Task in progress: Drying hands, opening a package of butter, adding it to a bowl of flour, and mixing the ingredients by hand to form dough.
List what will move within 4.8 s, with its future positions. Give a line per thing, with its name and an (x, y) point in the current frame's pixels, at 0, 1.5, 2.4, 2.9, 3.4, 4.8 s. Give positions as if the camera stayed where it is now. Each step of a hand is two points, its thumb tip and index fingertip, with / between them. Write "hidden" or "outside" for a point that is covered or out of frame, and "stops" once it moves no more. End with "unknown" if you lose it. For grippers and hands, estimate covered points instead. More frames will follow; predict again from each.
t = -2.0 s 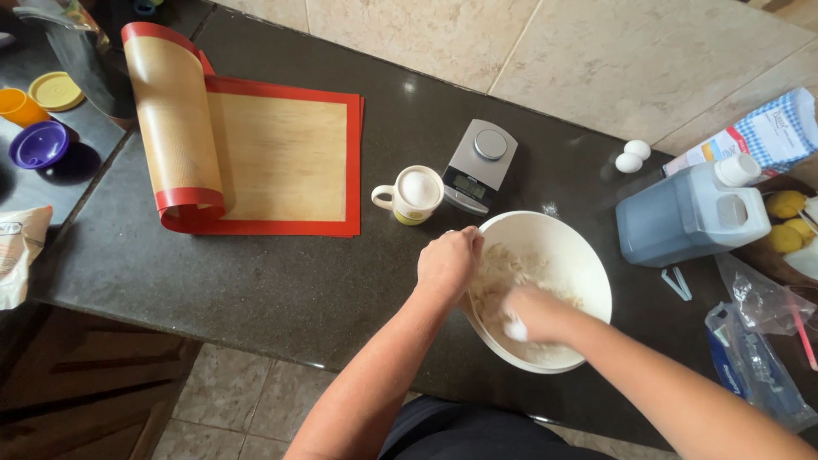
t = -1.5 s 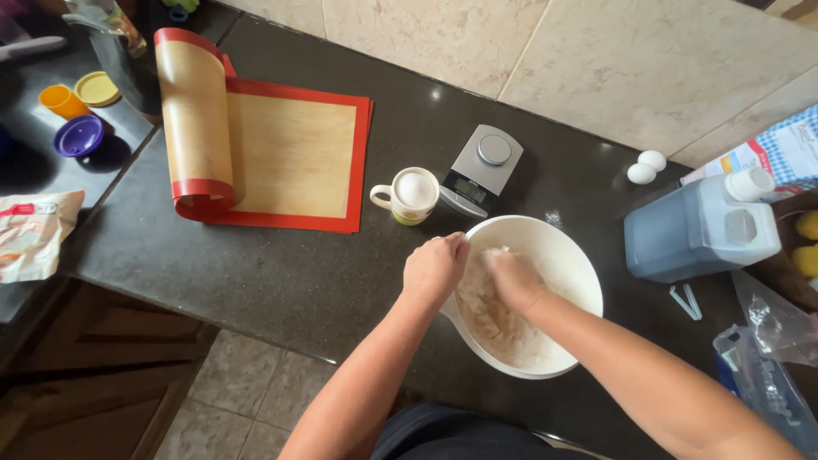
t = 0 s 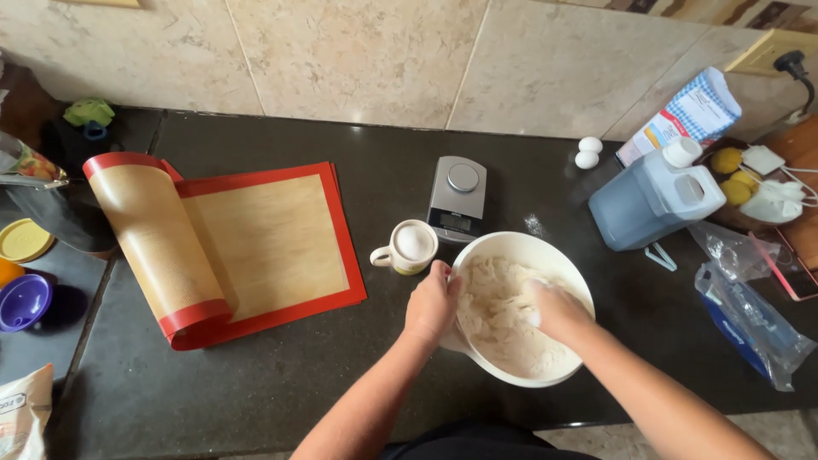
white mixing bowl with handle: (521, 309) (527, 310) (527, 311) (540, 310) stops
crumbly flour and butter dough: (509, 313) (513, 323) (510, 325) (523, 310) (521, 317) (524, 328)
left hand: (461, 277)/(452, 274) (465, 285)/(458, 279) (464, 285)/(456, 280) (505, 346)/(490, 348) (486, 257)/(486, 248) (483, 263)/(485, 251)
right hand: (528, 310)/(528, 290) (484, 278)/(494, 269) (494, 299)/(489, 294) (506, 318)/(524, 280) (501, 276)/(504, 269) (493, 314)/(494, 299)

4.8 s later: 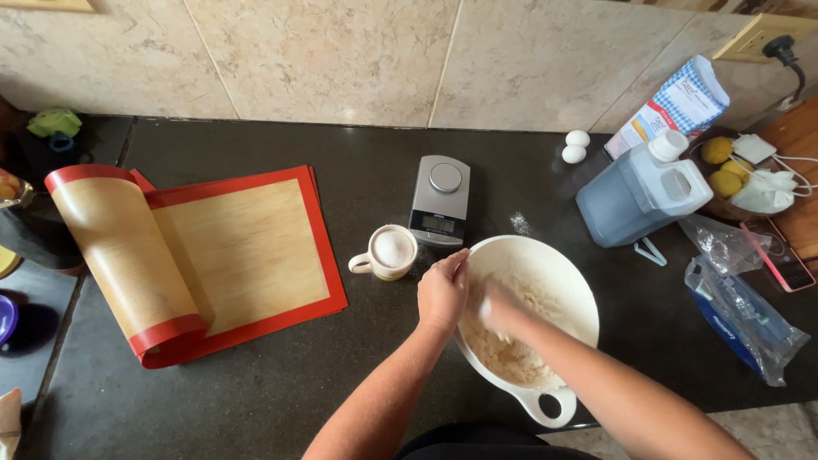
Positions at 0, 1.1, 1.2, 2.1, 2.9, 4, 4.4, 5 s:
left hand: (465, 264)/(467, 252) (458, 300)/(444, 297) (462, 272)/(452, 262) (467, 258)/(469, 253) (467, 259)/(469, 254) (455, 285)/(438, 274) (461, 263)/(464, 249) (469, 266)/(469, 252)
right hand: (480, 314)/(480, 298) (507, 339)/(508, 307) (519, 313)/(525, 288) (474, 291)/(484, 305) (471, 322)/(473, 313) (495, 346)/(498, 306) (493, 284)/(496, 267) (473, 307)/(479, 301)

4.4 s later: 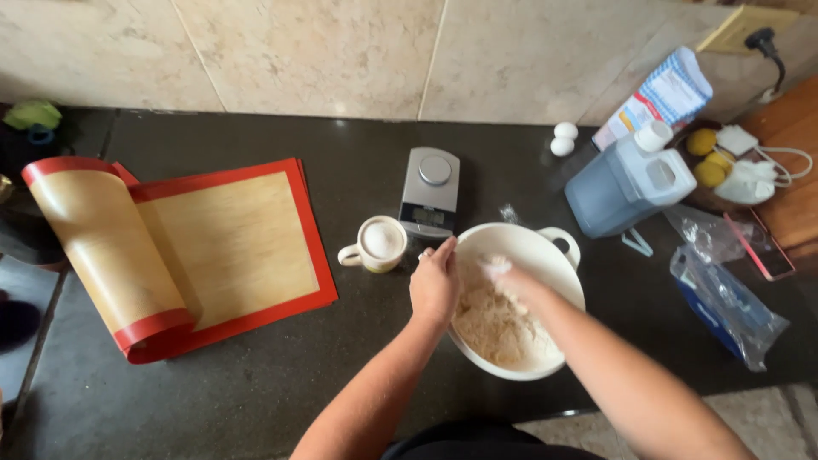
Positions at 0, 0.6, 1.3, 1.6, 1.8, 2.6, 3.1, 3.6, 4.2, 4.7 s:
white mixing bowl with handle: (515, 302) (522, 305) (527, 313) (528, 312) (530, 311) (523, 301) stops
crumbly flour and butter dough: (500, 316) (505, 316) (509, 335) (508, 320) (509, 321) (510, 316) (512, 314) (511, 304) (511, 304) (505, 319)
left hand: (453, 254)/(456, 240) (461, 258)/(461, 244) (466, 260)/(467, 247) (465, 261)/(467, 249) (463, 262)/(465, 249) (466, 257)/(448, 250) (468, 261)/(454, 259) stops
right hand: (485, 276)/(488, 259) (465, 299)/(471, 294) (468, 298)/(472, 293) (529, 344)/(520, 352) (477, 310)/(486, 314) (497, 285)/(510, 258) (513, 276)/(511, 280) (568, 298)/(568, 270) (561, 298)/(565, 288) (467, 289)/(472, 286)

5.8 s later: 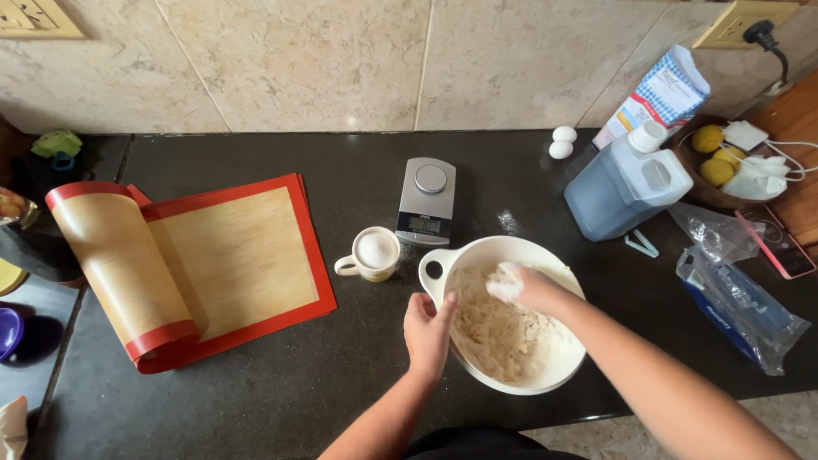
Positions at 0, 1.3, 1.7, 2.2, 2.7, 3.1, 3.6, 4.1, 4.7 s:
white mixing bowl with handle: (515, 314) (502, 319) (503, 317) (503, 320) (506, 328) (510, 328) stops
left hand: (456, 293)/(440, 293) (447, 298)/(429, 275) (447, 300)/(428, 278) (449, 282)/(426, 275) (451, 288)/(429, 278) (451, 288)/(431, 277) stops
right hand: (484, 296)/(499, 277) (476, 337)/(483, 302) (497, 276)/(513, 285) (458, 341)/(464, 337) (494, 299)/(498, 276) (481, 360)/(477, 353) (478, 301)/(479, 302) (502, 333)/(494, 312) (469, 314)/(467, 299)

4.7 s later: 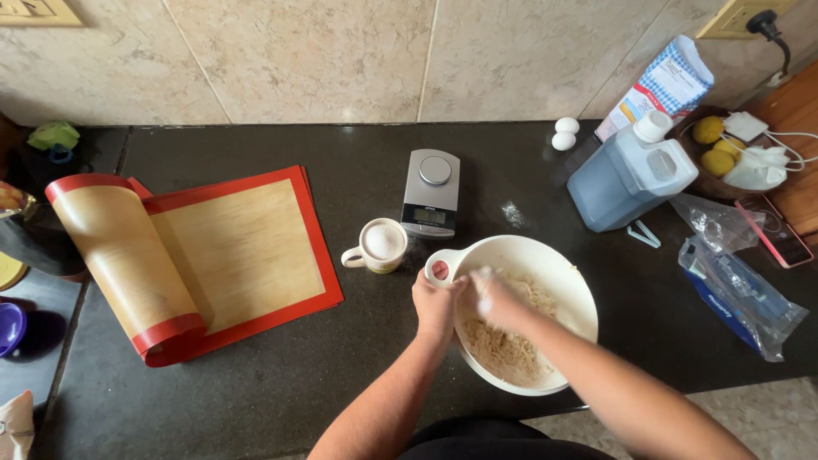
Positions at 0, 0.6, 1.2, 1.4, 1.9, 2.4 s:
right hand: (477, 304)/(474, 289) (489, 295)/(495, 308) (490, 286)/(495, 255) (475, 326)/(468, 309) (494, 300)/(496, 304) (503, 314)/(509, 267)

